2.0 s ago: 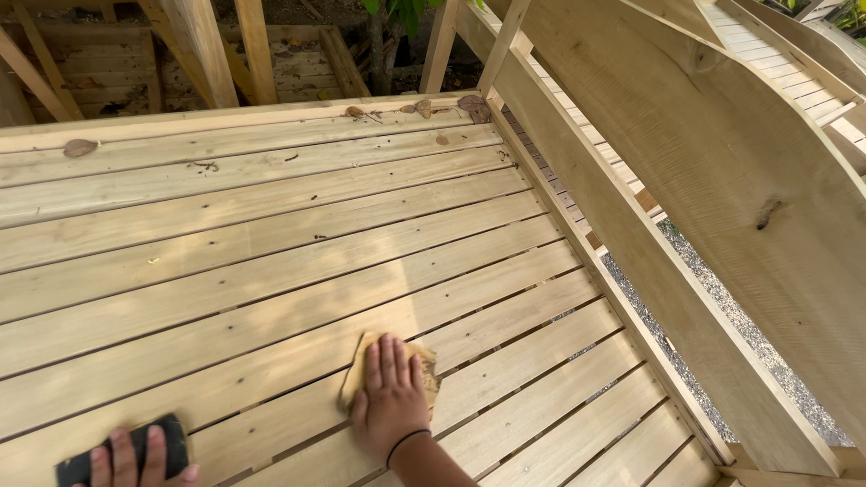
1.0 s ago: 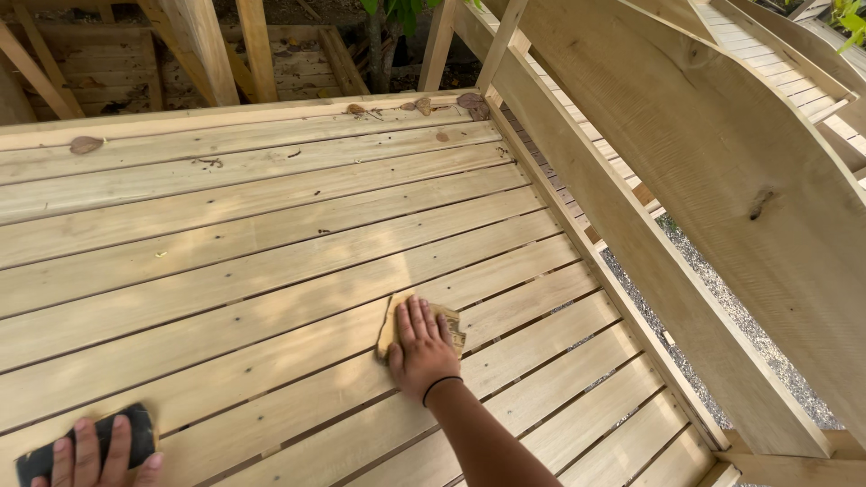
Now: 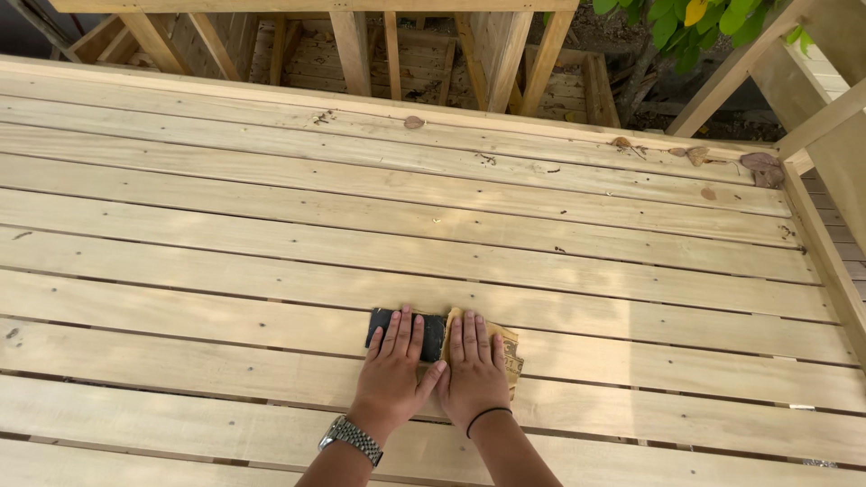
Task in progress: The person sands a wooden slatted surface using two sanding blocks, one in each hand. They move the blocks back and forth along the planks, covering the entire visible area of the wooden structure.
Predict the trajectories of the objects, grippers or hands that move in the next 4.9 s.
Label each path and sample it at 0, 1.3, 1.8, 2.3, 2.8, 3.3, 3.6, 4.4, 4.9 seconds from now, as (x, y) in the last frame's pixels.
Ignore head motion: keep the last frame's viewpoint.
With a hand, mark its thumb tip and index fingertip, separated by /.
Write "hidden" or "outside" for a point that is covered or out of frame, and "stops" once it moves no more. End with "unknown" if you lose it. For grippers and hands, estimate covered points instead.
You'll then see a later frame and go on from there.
black sandpaper pad: (405, 333) (387, 293) (360, 276) (295, 268) (313, 256) (390, 252) (278, 241) (325, 221) (297, 222)
tan folded sandpaper sheet: (482, 349) (471, 310) (538, 298) (609, 300) (563, 275) (471, 257) (603, 262) (572, 248) (576, 250)
left hand: (433, 363)/(406, 318) (421, 312)/(391, 275) (400, 293)/(366, 261) (340, 277)/(304, 247) (358, 268)/(327, 240) (421, 266)/(393, 235) (325, 249)/(290, 223) (369, 233)/(338, 206) (342, 227)/(311, 202)
right hand: (459, 364)/(475, 325) (449, 318)/(465, 283) (510, 297)/(533, 268) (574, 290)/(598, 264) (533, 278)/(549, 247) (455, 267)/(471, 235) (573, 254)/(595, 230) (538, 240)/(562, 218) (542, 244)/(564, 220)

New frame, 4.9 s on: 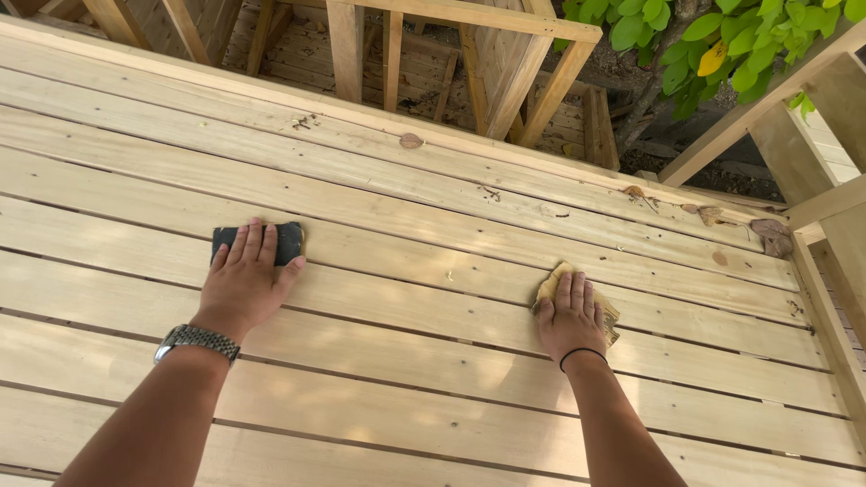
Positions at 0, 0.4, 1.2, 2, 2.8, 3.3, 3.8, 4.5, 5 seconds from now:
black sandpaper pad: (258, 243) (363, 261) (256, 235) (217, 224) (350, 247) (334, 252) (319, 246) (356, 247) (320, 242)
tan folded sandpaper sheet: (575, 303) (502, 290) (577, 296) (567, 292) (459, 274) (536, 297) (600, 314) (546, 294) (622, 318)
left hand: (313, 255)/(279, 219) (392, 281)/(369, 239) (307, 248)/(276, 211) (281, 227)/(241, 194) (385, 267)/(357, 225) (382, 277)/(366, 241) (370, 267)/(354, 232) (404, 274)/(385, 236) (373, 264)/(355, 226)
right hand: (538, 293)/(563, 267) (479, 297)/(495, 265) (543, 284)/(563, 259) (530, 271)/(557, 247) (434, 276)/(448, 245) (494, 283)/(513, 253) (560, 291)/(582, 265) (512, 280)/(539, 252) (581, 293)/(608, 268)

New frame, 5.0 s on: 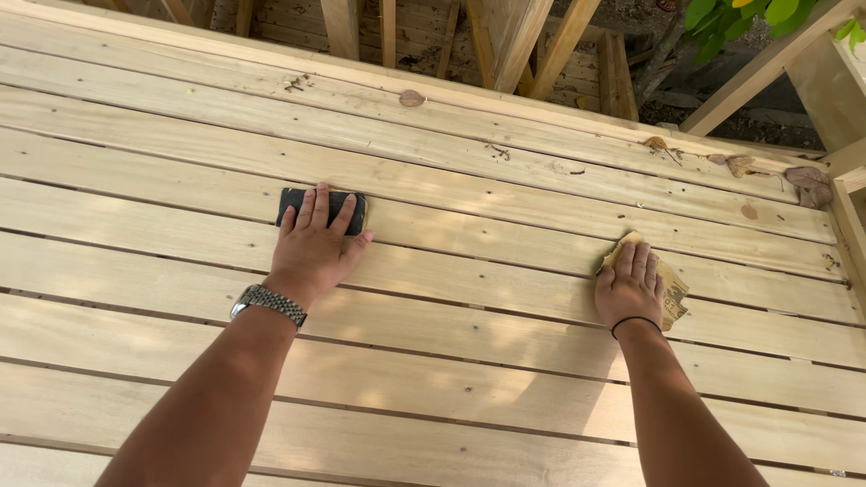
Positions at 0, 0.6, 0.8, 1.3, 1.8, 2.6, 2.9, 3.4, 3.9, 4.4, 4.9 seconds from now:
black sandpaper pad: (322, 211) (308, 238) (377, 255) (355, 285) (384, 372) (395, 373) (354, 341) (268, 317) (258, 263) (151, 232) (108, 224)
tan folded sandpaper sheet: (641, 279) (627, 300) (523, 288) (566, 344) (503, 398) (506, 433) (525, 412) (359, 351) (385, 306) (469, 289) (492, 279)
left hand: (377, 232)/(357, 193) (360, 261)/(341, 220) (422, 286)/(405, 242) (402, 319)/(386, 271) (428, 422)/(411, 362) (423, 381)/(377, 335) (377, 357)/(331, 311) (285, 333)/(251, 279) (275, 279)/(238, 234) (188, 242)/(136, 206) (148, 232)/(98, 196)
right hand: (597, 254)/(627, 227) (583, 286)/(612, 256) (490, 290)/(515, 256) (522, 338)/(552, 301) (500, 423)/(510, 394) (469, 423)/(525, 386) (499, 389)/(558, 365) (334, 355)/(364, 313) (363, 304)/(390, 270) (423, 267)/(455, 237) (449, 254)/(479, 228)

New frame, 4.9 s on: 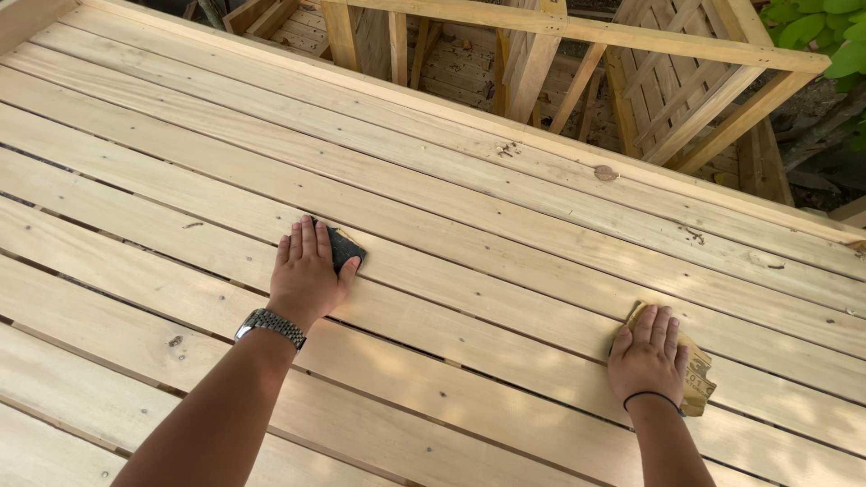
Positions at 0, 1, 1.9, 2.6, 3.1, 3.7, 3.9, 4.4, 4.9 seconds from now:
black sandpaper pad: (332, 248) (455, 281) (310, 243) (307, 213) (411, 219) (445, 227) (365, 207) (378, 211) (400, 218)
tan folded sandpaper sheet: (666, 356) (529, 315) (667, 360) (685, 333) (593, 292) (532, 275) (645, 311) (620, 303) (524, 274)
left hand: (363, 260)/(325, 222) (466, 293)/(436, 247) (346, 254)/(314, 216) (342, 219)/(312, 187) (432, 232)/(410, 195) (465, 239)/(439, 200) (398, 219)/(367, 185) (410, 223)/(385, 190) (422, 231)/(399, 196)
right hand: (621, 323)/(650, 301) (496, 307)/(515, 274) (621, 327)/(648, 302) (643, 297)/(668, 276) (558, 276)/(580, 262) (500, 276)/(523, 247) (595, 294)/(625, 271) (576, 293)/(599, 267) (490, 274)/(511, 244)

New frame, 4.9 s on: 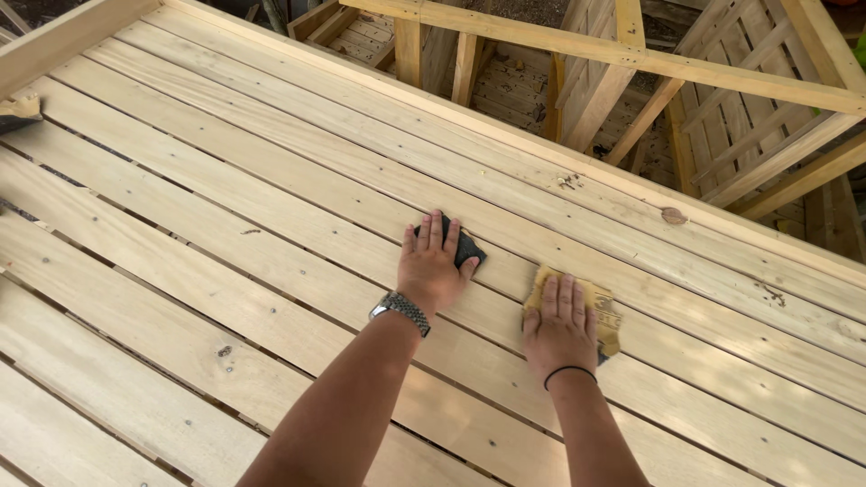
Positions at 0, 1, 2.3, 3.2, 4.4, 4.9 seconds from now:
black sandpaper pad: (451, 241) (396, 216) (339, 249) (377, 314) (379, 408) (329, 375)
tan folded sandpaper sheet: (574, 313) (571, 305) (623, 383) (536, 418) outside outside
left hand: (472, 257)/(451, 218) (417, 228)/(389, 193) (365, 259)/(333, 223) (397, 333)/(373, 285) (379, 425)/(361, 364) (335, 401)/(322, 344)
right hand: (537, 309)/(561, 279) (546, 303)/(576, 277) (584, 356)/(615, 331) (501, 391)/(519, 353) (435, 445)/(459, 396) (482, 450)/(521, 417)

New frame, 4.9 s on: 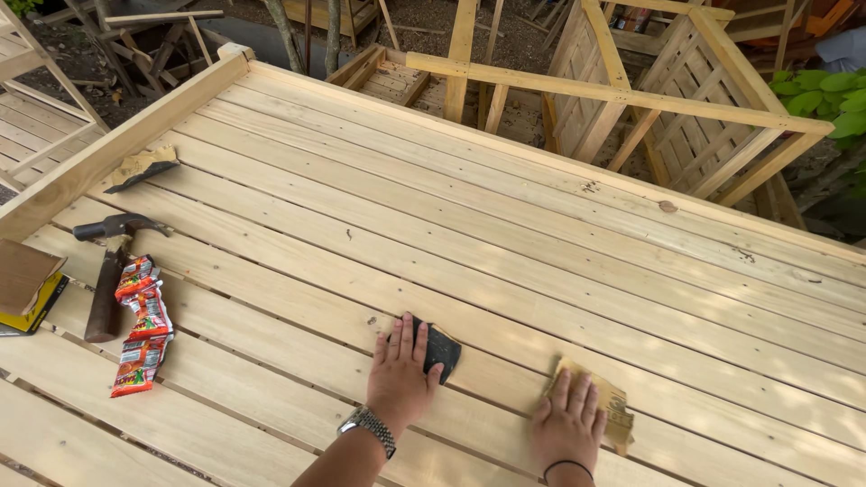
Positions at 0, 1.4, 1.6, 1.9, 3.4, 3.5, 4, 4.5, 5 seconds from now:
black sandpaper pad: (429, 348) (467, 268) (462, 266) (469, 274) (500, 291) (578, 306) (512, 281) (430, 315) (532, 328)
tan folded sandpaper sheet: (589, 405) hidden hidden hidden (538, 357) stops
left hand: (438, 366)/(418, 325) (396, 310)/(381, 269) (395, 309)/(381, 268) (396, 304)/(383, 263) (393, 313)/(382, 276) (392, 314)/(382, 276) (398, 316)/(383, 273) (387, 318)/(377, 278) (390, 322)/(385, 283)
right hand: (554, 396)/(579, 368) (473, 268)/(475, 263) (463, 270)/(471, 266) (457, 264)/(467, 258) (465, 303)/(488, 279) (526, 289)/(556, 276) (480, 283)/(500, 265) (399, 330)/(423, 302) (487, 328)/(524, 312)

